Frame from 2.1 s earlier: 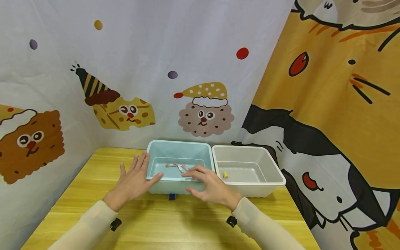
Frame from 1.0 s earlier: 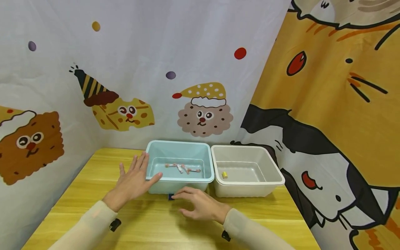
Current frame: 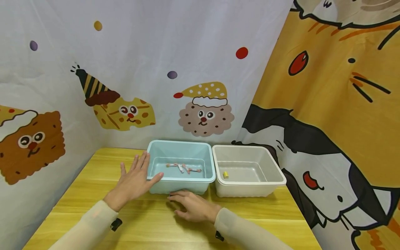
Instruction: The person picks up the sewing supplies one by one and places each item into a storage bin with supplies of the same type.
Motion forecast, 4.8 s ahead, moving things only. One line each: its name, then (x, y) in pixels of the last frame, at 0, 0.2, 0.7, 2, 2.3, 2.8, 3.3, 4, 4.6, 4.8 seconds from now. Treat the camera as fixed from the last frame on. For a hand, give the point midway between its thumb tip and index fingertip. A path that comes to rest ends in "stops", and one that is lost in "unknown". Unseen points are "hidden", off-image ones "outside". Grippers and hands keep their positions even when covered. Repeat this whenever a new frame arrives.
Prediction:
small blue thread spool: (171, 199) (173, 201) (178, 206) (184, 205) (187, 202) (191, 196) (197, 183) (208, 166) (218, 157) (221, 155)
right hand: (171, 206) (172, 206) (175, 208) (183, 208) (186, 204) (190, 199) (195, 187) (207, 170) (218, 159) (220, 158)

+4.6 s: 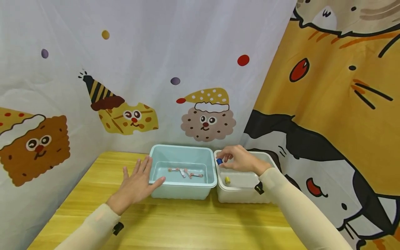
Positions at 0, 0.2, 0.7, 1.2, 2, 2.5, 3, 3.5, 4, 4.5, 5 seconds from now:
small blue thread spool: (219, 161) (222, 160) (228, 159) (230, 158) (229, 161) (225, 167) (223, 176) stops
right hand: (219, 163) (222, 162) (228, 161) (231, 161) (229, 164) (228, 165) (228, 161) (227, 157) (228, 154) (227, 155) (229, 159)

